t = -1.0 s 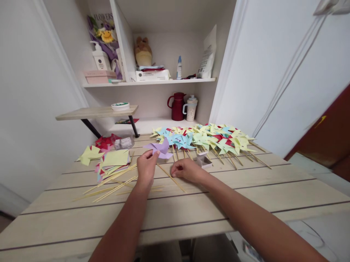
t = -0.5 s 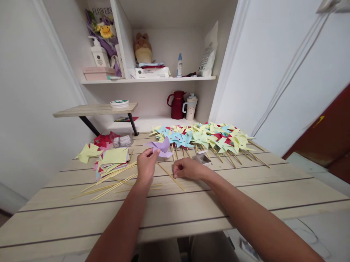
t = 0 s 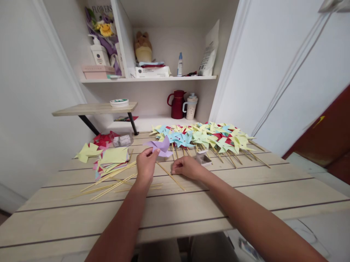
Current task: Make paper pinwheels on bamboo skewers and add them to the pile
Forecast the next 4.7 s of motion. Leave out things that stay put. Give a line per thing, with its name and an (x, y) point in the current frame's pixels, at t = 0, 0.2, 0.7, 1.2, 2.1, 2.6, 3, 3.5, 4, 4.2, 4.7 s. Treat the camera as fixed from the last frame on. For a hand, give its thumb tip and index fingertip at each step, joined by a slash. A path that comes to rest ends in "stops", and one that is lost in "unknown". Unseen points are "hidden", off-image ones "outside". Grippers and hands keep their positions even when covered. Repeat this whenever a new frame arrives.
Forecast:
purple paper pinwheel: (160, 148) (160, 148) (161, 148) (162, 149) (161, 149) (162, 149) (161, 149) (157, 148) (151, 148) (150, 148) (161, 149)
left hand: (160, 150)/(159, 149) (160, 150)/(159, 149) (161, 150)/(160, 149) (162, 151)/(161, 151) (161, 150)/(159, 150) (161, 151)/(160, 151) (160, 151)/(159, 151) (158, 150)/(157, 150) (152, 148)/(150, 151) (151, 148)/(149, 151) (161, 151)/(159, 151)
right hand: (173, 173)/(173, 174) (174, 171)/(173, 172) (173, 173)/(171, 174) (175, 179)/(176, 177) (174, 171)/(172, 173) (173, 172)/(173, 173) (175, 172)/(173, 174) (176, 175)/(178, 174) (178, 168)/(179, 171) (177, 168)/(178, 171) (174, 154)/(172, 143)

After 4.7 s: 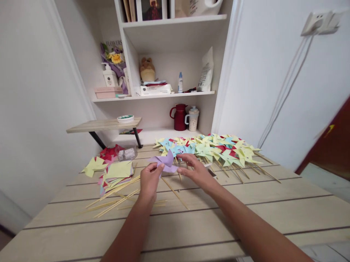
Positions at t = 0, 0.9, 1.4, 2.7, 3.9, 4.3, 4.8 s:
purple paper pinwheel: (165, 164) (174, 165) (175, 166) (175, 167) (160, 161) (152, 160) (152, 162)
left hand: (165, 165)/(164, 165) (175, 168)/(173, 170) (177, 168)/(174, 170) (176, 169)/(175, 170) (161, 162)/(159, 164) (152, 162)/(151, 163) (152, 162)/(151, 164)
right hand: (178, 169)/(176, 157) (177, 170)/(176, 169) (177, 170)/(179, 172) (179, 169)/(179, 172) (184, 186)/(181, 190) (184, 182)/(180, 182) (184, 179)/(181, 182)

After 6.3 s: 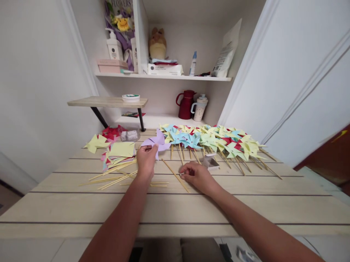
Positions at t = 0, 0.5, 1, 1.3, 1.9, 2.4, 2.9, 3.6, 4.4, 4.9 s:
purple paper pinwheel: (157, 144) (159, 145) (161, 146) (161, 147) (163, 146) (174, 148) (178, 150) (185, 154) stops
small metal thumbtack: (180, 175) hidden hidden hidden hidden (187, 158) (192, 155) (187, 159) stops
left hand: (159, 144)/(156, 145) (160, 145)/(157, 147) (162, 147)/(158, 148) (162, 147)/(158, 149) (165, 147)/(161, 148) (176, 149)/(172, 148) (179, 151)/(175, 151) (184, 158)/(183, 156) stops
right hand: (182, 176)/(181, 175) (182, 176)/(180, 176) (181, 176)/(179, 176) (181, 176)/(178, 176) (180, 172)/(179, 174) (190, 159)/(189, 161) (193, 155)/(192, 156) (190, 158)/(189, 162) (190, 158)/(190, 160) (191, 157)/(193, 157)

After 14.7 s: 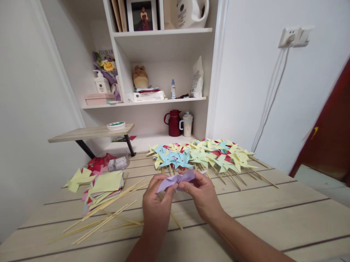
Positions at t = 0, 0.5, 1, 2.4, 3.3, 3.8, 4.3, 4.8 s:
purple paper pinwheel: (177, 180) (177, 182) (182, 190) (183, 189) (177, 183) (175, 182) (178, 190) (184, 196)
left hand: (174, 183)/(173, 181) (171, 184)/(175, 183) (171, 190)/(180, 188) (170, 192)/(180, 189) (173, 184)/(174, 188) (170, 183)/(170, 186) (168, 188)/(177, 189) (173, 194)/(182, 195)
right hand: (178, 184)/(181, 184) (177, 185)/(177, 176) (181, 186)/(182, 188) (184, 186)/(185, 183) (180, 184)/(184, 185) (179, 185)/(183, 186) (179, 189)/(180, 188) (183, 191)/(183, 195)

